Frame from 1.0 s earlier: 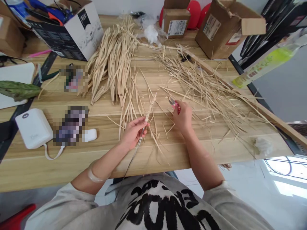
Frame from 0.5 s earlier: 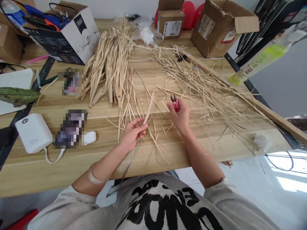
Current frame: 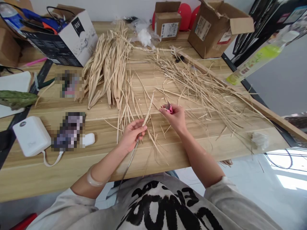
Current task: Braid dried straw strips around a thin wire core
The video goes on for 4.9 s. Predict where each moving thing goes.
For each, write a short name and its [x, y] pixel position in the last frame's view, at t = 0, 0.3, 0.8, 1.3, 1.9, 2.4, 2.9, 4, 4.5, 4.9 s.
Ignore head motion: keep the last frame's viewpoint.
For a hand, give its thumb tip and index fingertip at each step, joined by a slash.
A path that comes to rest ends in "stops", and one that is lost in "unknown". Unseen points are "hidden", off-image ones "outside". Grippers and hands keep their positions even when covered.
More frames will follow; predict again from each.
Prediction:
braided straw piece on wire core: [147, 116] [146, 117] [147, 118] [145, 117] [147, 117] [150, 119] [151, 119] [136, 113] stops
pink thread snips: [169, 109] [171, 110] [163, 119] [168, 110] [166, 108] stops
left hand: [150, 128]/[144, 122] [150, 126]/[144, 122] [151, 128]/[146, 123] [147, 123]/[146, 122] [150, 127]/[146, 122] [153, 130]/[149, 124] [153, 130]/[149, 124] [138, 123]/[133, 114] [140, 121]/[134, 116] [140, 120]/[137, 117]
right hand: [159, 109]/[164, 112] [160, 111]/[162, 113] [152, 120]/[149, 117] [163, 112]/[170, 117] [161, 108]/[161, 108] [161, 107]/[159, 108] [162, 106]/[168, 115] [167, 109]/[162, 105] [146, 126]/[145, 128] [169, 110]/[165, 108]

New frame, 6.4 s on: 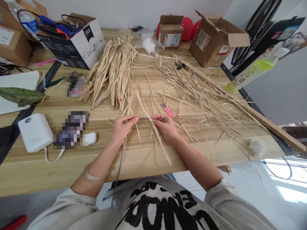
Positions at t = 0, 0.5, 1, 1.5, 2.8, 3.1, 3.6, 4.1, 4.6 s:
braided straw piece on wire core: [129, 112] [136, 114] [134, 113] [140, 115] [138, 113] [142, 113] [143, 113] [143, 114] [144, 115]
long flat straw strip: [152, 121] [138, 107] [137, 109] [144, 107] [134, 107] [140, 108] [138, 108] [144, 109] [148, 108]
left hand: [140, 119]/[138, 117] [144, 122]/[141, 122] [141, 123]/[138, 124] [147, 126]/[145, 127] [144, 120]/[142, 118] [148, 125]/[146, 124] [149, 125]/[148, 125] [149, 125]/[145, 127] [149, 127]/[147, 130]
right hand: [152, 121]/[152, 119] [146, 127]/[146, 127] [155, 121]/[151, 120] [144, 130]/[146, 132] [143, 132]/[145, 132] [145, 129]/[146, 129] stops

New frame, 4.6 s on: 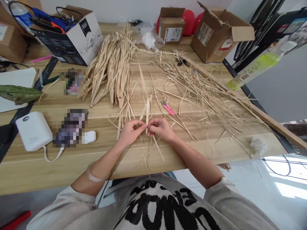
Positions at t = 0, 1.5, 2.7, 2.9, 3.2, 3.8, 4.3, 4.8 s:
long flat straw strip: [148, 106] [142, 105] [141, 107] [144, 108] [154, 106] [165, 117] [165, 118] [162, 119]
left hand: [148, 126]/[146, 128] [147, 124]/[145, 126] [147, 126]/[147, 130] [149, 127]/[147, 131] [149, 129]/[147, 133] [147, 128]/[145, 132] [145, 128]/[143, 131] [141, 126]/[139, 129]
right hand: [146, 129]/[148, 129] [147, 126]/[148, 128] [148, 127]/[150, 128] [152, 123]/[152, 123] [163, 112]/[163, 113] [217, 103]/[217, 105] [233, 112]/[233, 112] [246, 110]/[238, 111]

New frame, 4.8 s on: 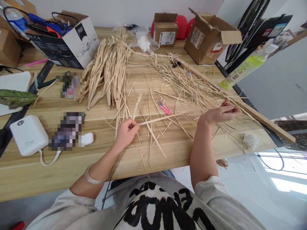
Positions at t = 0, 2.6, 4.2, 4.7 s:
braided straw piece on wire core: [135, 113] [18, 110] hidden [130, 109]
long flat straw strip: [159, 119] [45, 108] [148, 107] [127, 107]
left hand: [139, 126]/[137, 129] [51, 126]/[42, 129] unknown

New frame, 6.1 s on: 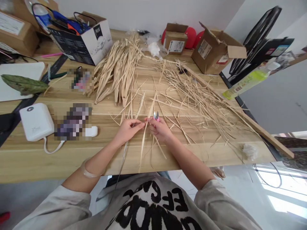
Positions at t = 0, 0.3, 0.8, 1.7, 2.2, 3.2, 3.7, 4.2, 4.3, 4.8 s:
braided straw piece on wire core: [138, 113] [144, 115] [147, 117] [136, 108] [132, 103] [133, 102] [134, 103] [136, 105] [136, 105] [134, 103]
pink thread snips: [156, 118] [160, 117] [161, 119] [154, 121] [143, 122] stops
long flat straw strip: [147, 123] [150, 119] [159, 98] [139, 117] [135, 112] [133, 110] stops
left hand: [148, 125]/[145, 129] [150, 129]/[148, 130] [152, 134]/[149, 132] [144, 122]/[142, 120] [140, 118]/[136, 117] [141, 119]/[137, 118] stops
right hand: [146, 119]/[146, 121] [149, 116]/[148, 118] [149, 117]/[149, 120] [142, 122]/[144, 128] [141, 124]/[141, 129] [141, 123]/[146, 131] stops

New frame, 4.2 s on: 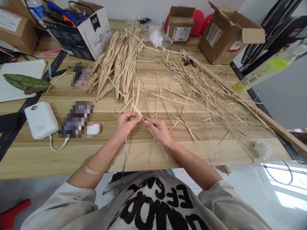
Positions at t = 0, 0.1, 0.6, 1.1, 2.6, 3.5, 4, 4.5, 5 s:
braided straw piece on wire core: [137, 101] [137, 101] [135, 99] [137, 101] [132, 98] [137, 101] [137, 103] [134, 99] [137, 101]
long flat straw strip: [134, 107] [134, 107] [134, 107] [135, 107] [131, 106] [135, 108] [133, 109] [130, 105] [129, 103]

